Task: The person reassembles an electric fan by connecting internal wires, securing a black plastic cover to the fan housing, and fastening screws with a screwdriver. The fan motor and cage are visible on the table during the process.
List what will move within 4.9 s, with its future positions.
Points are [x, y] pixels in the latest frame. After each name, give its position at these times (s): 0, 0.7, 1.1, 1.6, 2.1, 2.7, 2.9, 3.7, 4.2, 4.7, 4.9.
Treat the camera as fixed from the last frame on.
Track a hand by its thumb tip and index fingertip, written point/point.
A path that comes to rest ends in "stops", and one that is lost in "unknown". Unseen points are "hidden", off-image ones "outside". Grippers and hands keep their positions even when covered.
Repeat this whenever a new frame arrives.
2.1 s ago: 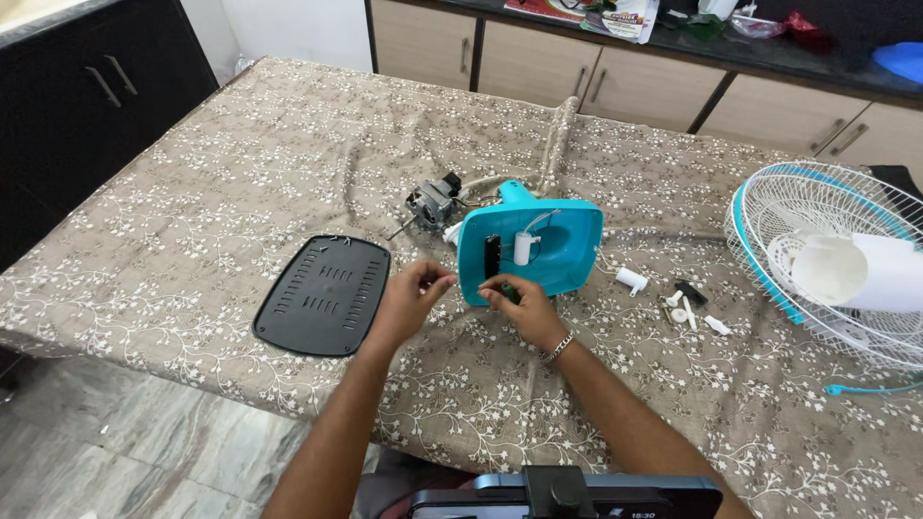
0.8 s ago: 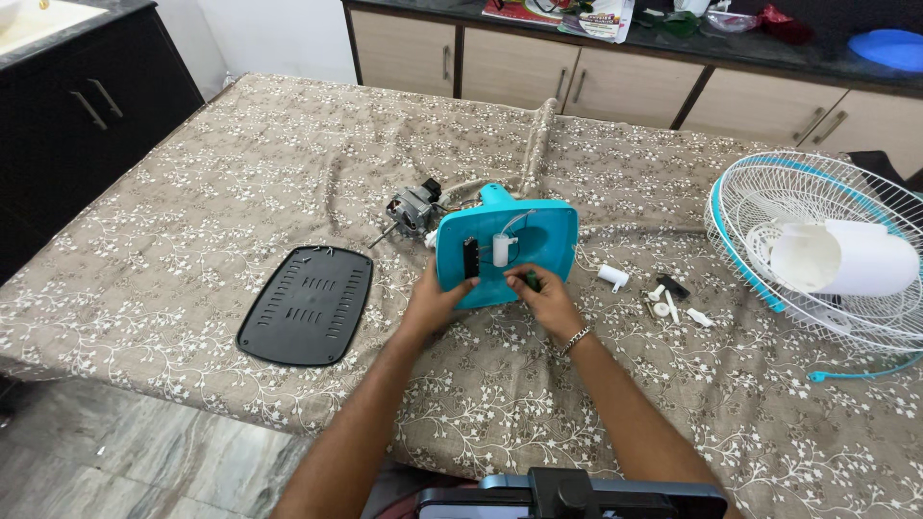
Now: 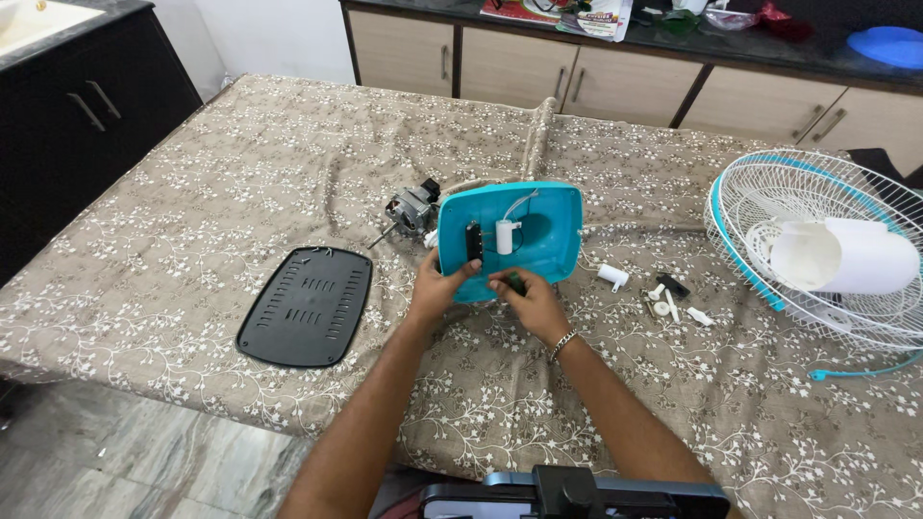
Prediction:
green screwdriver: [513, 284] [508, 279] [502, 283] [499, 283] [497, 289] [492, 290] stops
right hand: [496, 285]/[492, 281] [490, 278]/[489, 274] [484, 280]/[486, 279] [480, 280]/[483, 280] [478, 285]/[481, 275] stops

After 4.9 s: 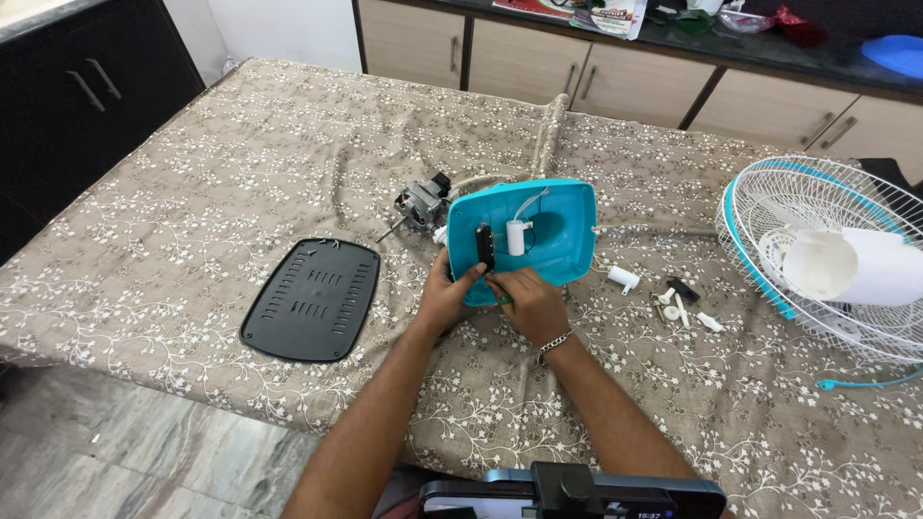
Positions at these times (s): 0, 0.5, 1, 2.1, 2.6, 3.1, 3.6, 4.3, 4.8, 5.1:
teal fan base housing: [521, 239] [518, 236] [504, 220] stops
green screwdriver: [500, 291] [543, 284] [540, 252] [513, 282] [500, 278] [504, 279] [508, 280] [493, 282] [497, 272] [502, 286]
right hand: [490, 287]/[495, 280] [541, 263]/[533, 269] [530, 256]/[532, 248] [501, 285]/[512, 271] [490, 287]/[504, 271] [498, 288]/[509, 271] [498, 288]/[512, 266] [486, 298]/[482, 287] [499, 289]/[497, 275] [495, 297]/[489, 287]

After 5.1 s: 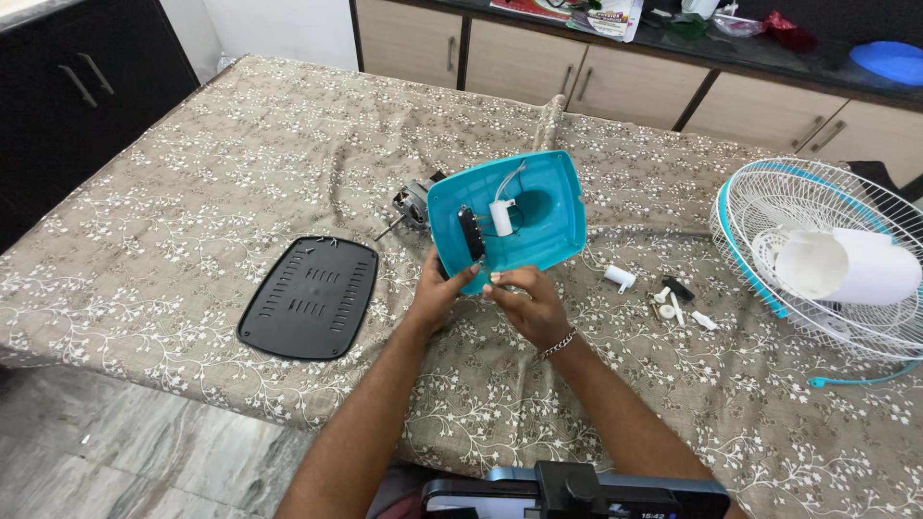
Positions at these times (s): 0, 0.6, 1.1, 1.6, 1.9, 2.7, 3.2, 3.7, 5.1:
green screwdriver: [500, 284] [498, 268] [499, 275] [500, 274] [500, 275] [494, 264] [492, 261] [492, 265] [496, 274]
right hand: [494, 296]/[488, 285] [504, 281]/[499, 262] [499, 287]/[492, 275] [494, 289]/[490, 273] [493, 286]/[491, 274] [496, 281]/[492, 269] [499, 281]/[493, 260] [499, 284]/[489, 270] [498, 290]/[498, 281]

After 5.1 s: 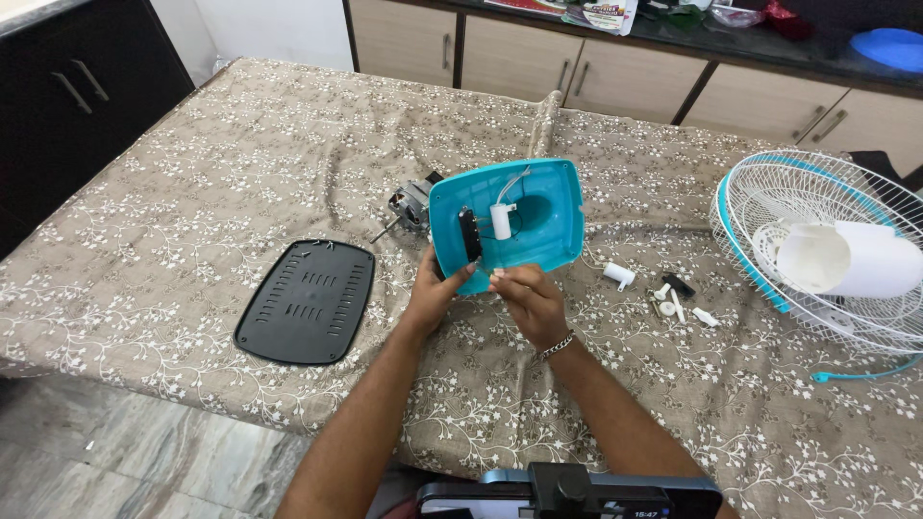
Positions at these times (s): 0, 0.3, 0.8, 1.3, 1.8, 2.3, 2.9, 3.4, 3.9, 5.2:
teal fan base housing: [506, 225] [515, 231] [510, 229] [511, 229] [511, 230] [510, 230] [511, 232] [523, 242] [521, 239] [496, 246]
green screwdriver: [490, 274] [494, 271] [489, 271] [489, 271] [484, 275] [486, 275] [485, 277] [499, 290] [498, 277] [534, 299]
left hand: [470, 268]/[456, 238] [476, 272]/[465, 245] [472, 269]/[461, 243] [473, 272]/[458, 246] [473, 272]/[458, 247] [472, 272]/[457, 247] [472, 272]/[457, 248] [481, 280]/[469, 259] [478, 274]/[463, 254] [451, 286]/[435, 237]
right hand: [494, 290]/[493, 280] [497, 286]/[498, 267] [499, 291]/[492, 280] [501, 294]/[493, 283] [502, 297]/[486, 293] [496, 297]/[491, 293] [489, 297]/[489, 293] [490, 305]/[487, 298] [506, 296]/[507, 293] [524, 309]/[527, 294]

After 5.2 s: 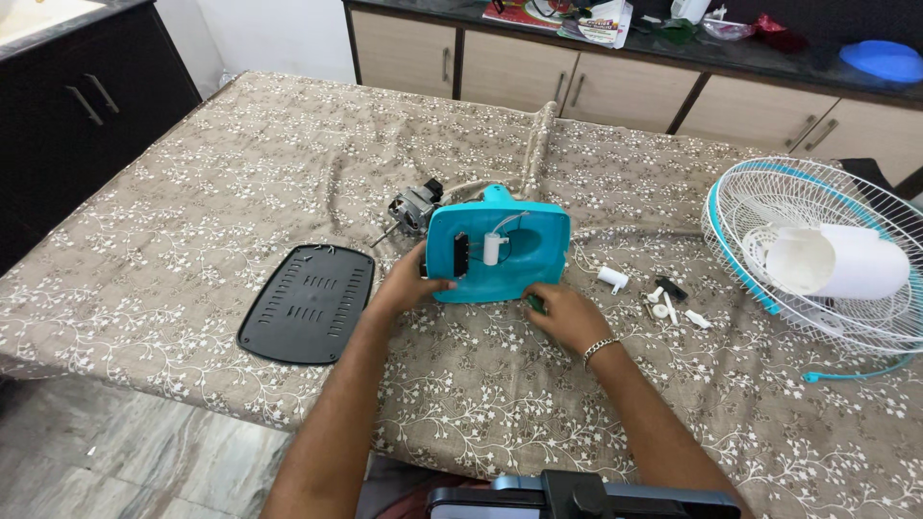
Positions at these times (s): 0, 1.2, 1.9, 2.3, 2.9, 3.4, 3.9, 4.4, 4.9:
black plastic cover: [307, 304] [315, 305] [357, 347] [443, 385] [490, 371] stops
green screwdriver: [535, 303] hidden [561, 330] stops
bunch of small screws: [306, 255] [306, 255] [306, 255] [306, 255] [306, 255] [403, 274] [492, 291] [574, 307] [574, 319]
left hand: [453, 290]/[437, 242] [262, 289]/[257, 289] [328, 295]/[328, 294] [430, 316]/[430, 311] [486, 305]/[488, 297] [522, 336]/[522, 321] [524, 332]/[520, 322] [556, 309]/[551, 302] [567, 318]/[570, 303]
right hand: [525, 313]/[528, 297] [531, 314]/[533, 304] [547, 300]/[556, 291] [540, 308]/[543, 301] [540, 375]/[523, 332] [549, 347]/[538, 340] [544, 348]/[539, 330] [578, 290]/[570, 282] [583, 297]/[574, 301]

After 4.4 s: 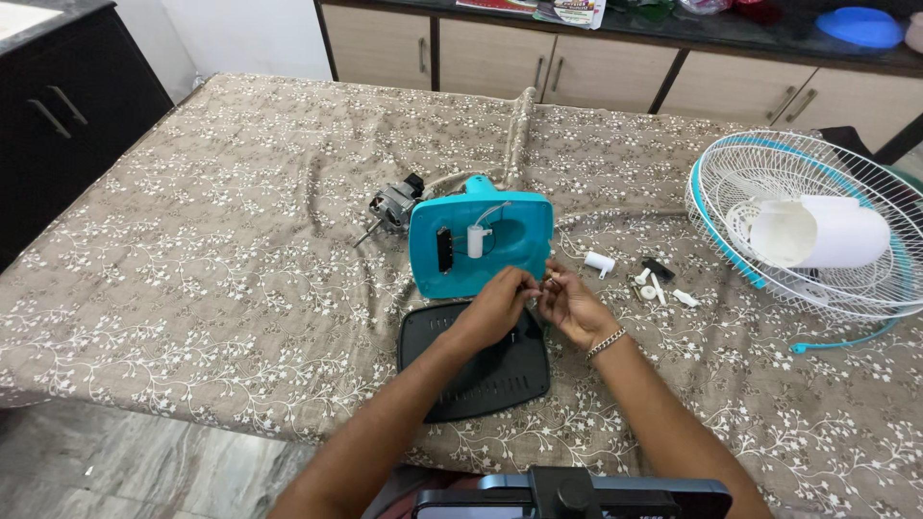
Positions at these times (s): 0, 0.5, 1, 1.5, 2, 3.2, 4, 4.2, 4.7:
black plastic cover: [475, 362] [475, 362] [475, 362] [475, 362] [475, 362] [475, 362] [467, 359] [471, 354] [471, 281]
left hand: [534, 296]/[530, 289] [545, 304]/[548, 289] [509, 360]/[505, 342] [540, 307]/[539, 296] [530, 299]/[528, 289] [418, 246]/[408, 227] [422, 317]/[391, 307] [413, 328]/[394, 299] [401, 274]/[403, 263]
right hand: [557, 275]/[549, 268] [564, 282]/[555, 286] [568, 273]/[561, 282] [566, 279]/[549, 284] [575, 277]/[579, 299] [541, 311]/[551, 301] [523, 322]/[531, 308] [525, 303]/[523, 308] [569, 257]/[537, 256]

